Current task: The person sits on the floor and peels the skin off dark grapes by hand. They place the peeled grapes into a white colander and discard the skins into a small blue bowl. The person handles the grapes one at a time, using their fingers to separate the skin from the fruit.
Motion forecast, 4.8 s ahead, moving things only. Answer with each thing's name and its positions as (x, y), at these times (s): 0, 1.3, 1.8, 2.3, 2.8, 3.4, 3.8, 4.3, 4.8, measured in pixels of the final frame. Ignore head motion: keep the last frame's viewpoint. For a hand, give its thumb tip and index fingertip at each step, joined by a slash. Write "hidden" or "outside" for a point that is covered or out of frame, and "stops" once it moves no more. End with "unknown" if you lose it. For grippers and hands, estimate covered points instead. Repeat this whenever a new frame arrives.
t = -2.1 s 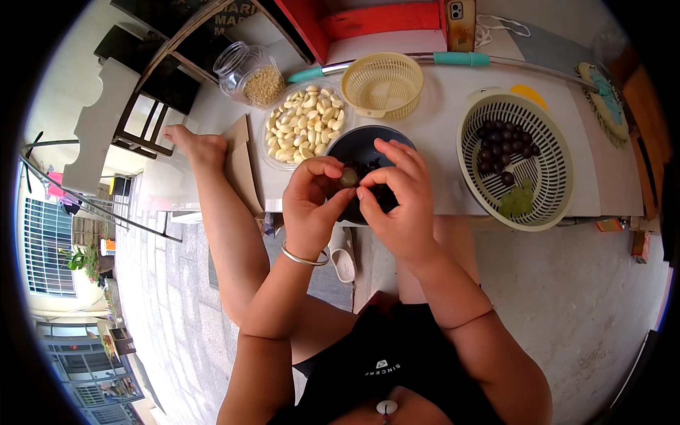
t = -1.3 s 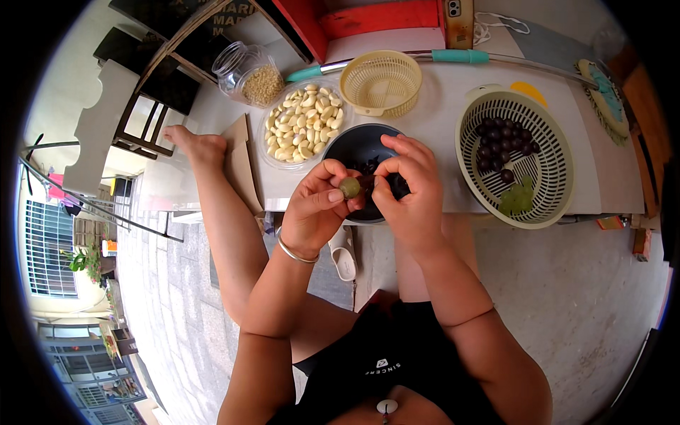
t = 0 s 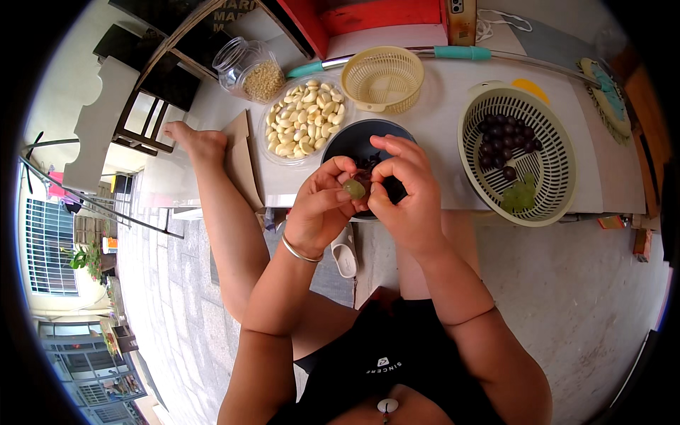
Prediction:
grape: (354, 188) (337, 172) (346, 176) (351, 158) (498, 194) (503, 181) stops
grape: (509, 173) (509, 173) (509, 173) (509, 173) (509, 173) (513, 159) (368, 134) (343, 171) (349, 176)
left hand: (346, 193)/(351, 164) (327, 174)/(338, 158) (334, 176)/(345, 160) (342, 161)/(350, 141) (487, 189)/(499, 185) (501, 163)/(517, 153) (354, 140)/(366, 119) (345, 187)/(341, 157) (352, 190)/(352, 165)
right hand: (377, 186)/(381, 182) (382, 183)/(384, 176) (369, 183)/(373, 178) (367, 183)/(366, 173) (342, 188)/(355, 164) (343, 184)/(346, 159) (370, 174)/(370, 162) (368, 175)/(369, 166) (366, 178)/(368, 174)

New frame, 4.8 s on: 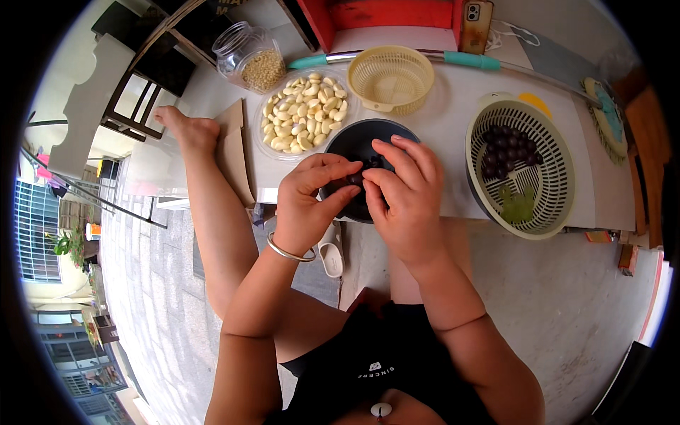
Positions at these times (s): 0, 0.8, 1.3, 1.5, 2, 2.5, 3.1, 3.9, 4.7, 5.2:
grape: (355, 177) (356, 178) (362, 188) (365, 190) (358, 198) (355, 178) (359, 188) (359, 191) (360, 183) (365, 197)
left hand: (354, 192)/(357, 166) (355, 191)/(346, 170) (356, 203)/(347, 178) (356, 201)/(355, 173) (342, 202)/(352, 178) (348, 195)/(338, 170) (348, 191)/(350, 172) (362, 201)/(347, 175) (354, 194)/(342, 173) (355, 195)/(350, 175)
right hand: (371, 181)/(374, 176) (375, 185)/(381, 178) (376, 191)/(383, 187) (377, 193)/(385, 190) (377, 191)/(383, 187) (372, 187)/(378, 182) (375, 191)/(382, 188) (376, 188)/(381, 184) (376, 196)/(378, 193) (377, 189)/(382, 185)

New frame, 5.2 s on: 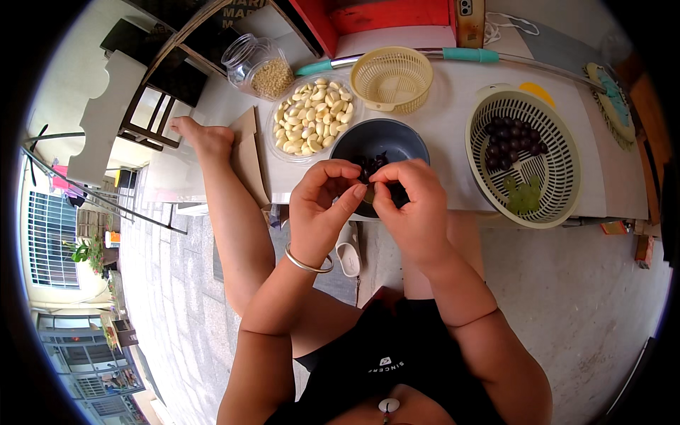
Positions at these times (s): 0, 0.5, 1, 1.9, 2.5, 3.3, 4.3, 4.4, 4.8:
grape: (368, 192) (368, 185) (366, 181) (366, 189) (356, 182) (334, 166) hidden hidden hidden
left hand: (358, 191)/(353, 172) (367, 194)/(359, 176) (359, 190)/(354, 169) (363, 197)/(351, 170) (355, 189)/(349, 170) (333, 168)/(334, 151) (520, 146)/(523, 139) (523, 145)/(523, 139) (531, 154)/(536, 146)
right hand: (380, 185)/(383, 179) (382, 181)/(386, 176) (382, 186)/(384, 178) (379, 189)/(383, 183) (380, 186)/(382, 185) (387, 171)/(391, 167) (351, 184)/(357, 171) (351, 186)/(356, 173) (363, 189)/(361, 170)

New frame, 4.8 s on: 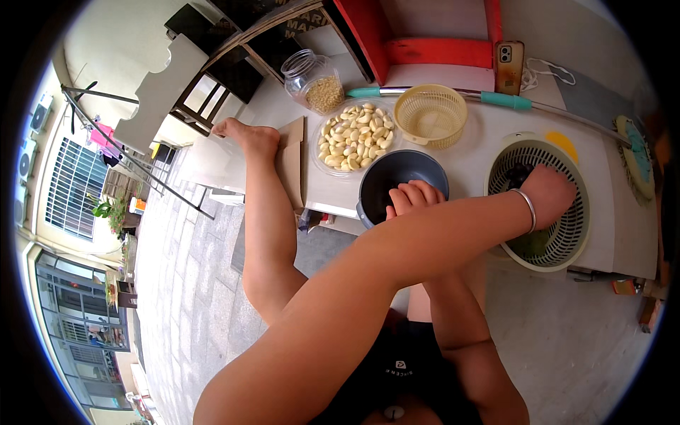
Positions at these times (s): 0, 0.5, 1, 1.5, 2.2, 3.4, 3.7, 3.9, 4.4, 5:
grape: hidden (395, 168) (400, 190) (403, 200) (400, 200) (398, 200) (397, 190) (400, 193) (402, 199) (390, 185)
left hand: (550, 204)/(556, 197) (401, 181)/(395, 154) (396, 201)/(394, 179) (399, 208)/(394, 193) (397, 212)/(394, 186) (390, 207)/(393, 186) (389, 204)/(387, 180) (393, 208)/(391, 186) (396, 211)/(393, 192) (375, 190)/(380, 176)
right hand: (393, 209)/(395, 192) (416, 197)/(413, 184) (411, 197)/(416, 189) (416, 203)/(420, 199) (424, 203)/(425, 196) (421, 201)/(424, 197) (421, 201)/(421, 194) (414, 200)/(417, 195) stops

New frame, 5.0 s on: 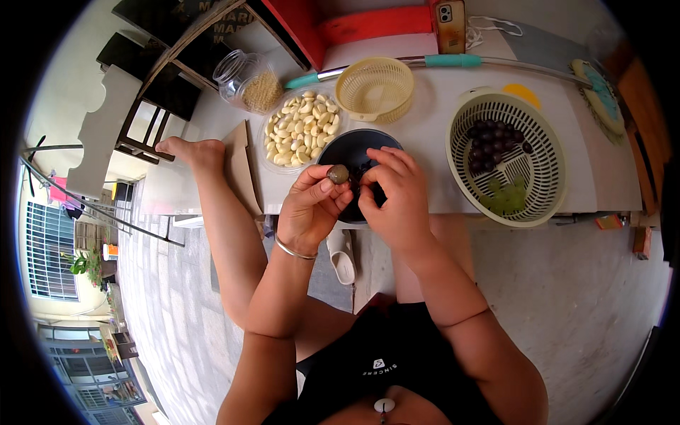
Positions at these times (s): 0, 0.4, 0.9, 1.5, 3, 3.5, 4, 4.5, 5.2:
grape: (338, 174) (338, 160) hidden hidden hidden hidden hidden hidden hidden
left hand: (323, 183)/(326, 166) (319, 173)/(323, 151) outside (299, 414)/(298, 405) (152, 136)/(147, 148) (128, 231)/(130, 244) (255, 301)/(239, 303) (311, 319)/(295, 317) (324, 326)/(314, 327)
right hand: (366, 187)/(369, 180) (360, 190)/(361, 178) (381, 178)/(378, 170) (381, 173)/(378, 165) (451, 274)/(448, 263) (437, 272)/(429, 262) (442, 278)/(431, 266) (491, 236)/(481, 229) (480, 192)/(466, 186)

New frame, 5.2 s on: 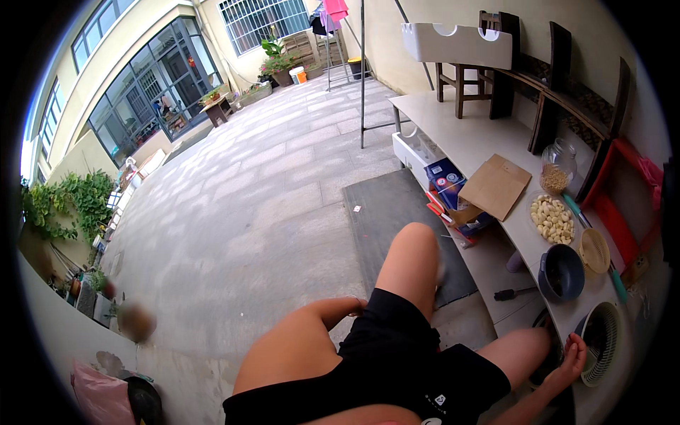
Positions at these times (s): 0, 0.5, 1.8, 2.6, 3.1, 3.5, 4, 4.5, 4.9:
left hand: (391, 305)/(381, 295) (398, 304)/(389, 297) (420, 215)/(420, 221) (477, 88)/(478, 81) (495, 133)/(496, 131) (422, 186)/(419, 182) (599, 301)/(607, 302) (595, 325)/(598, 331) (598, 257)/(604, 256)
right hand: (576, 345)/(574, 337) (573, 313)/(573, 304) (584, 348)/(586, 338) (563, 347)/(563, 339) (574, 343)/(574, 335) (591, 285)/(592, 278) (551, 272)/(557, 268) (560, 270)/(563, 264) (568, 283)/(575, 280)

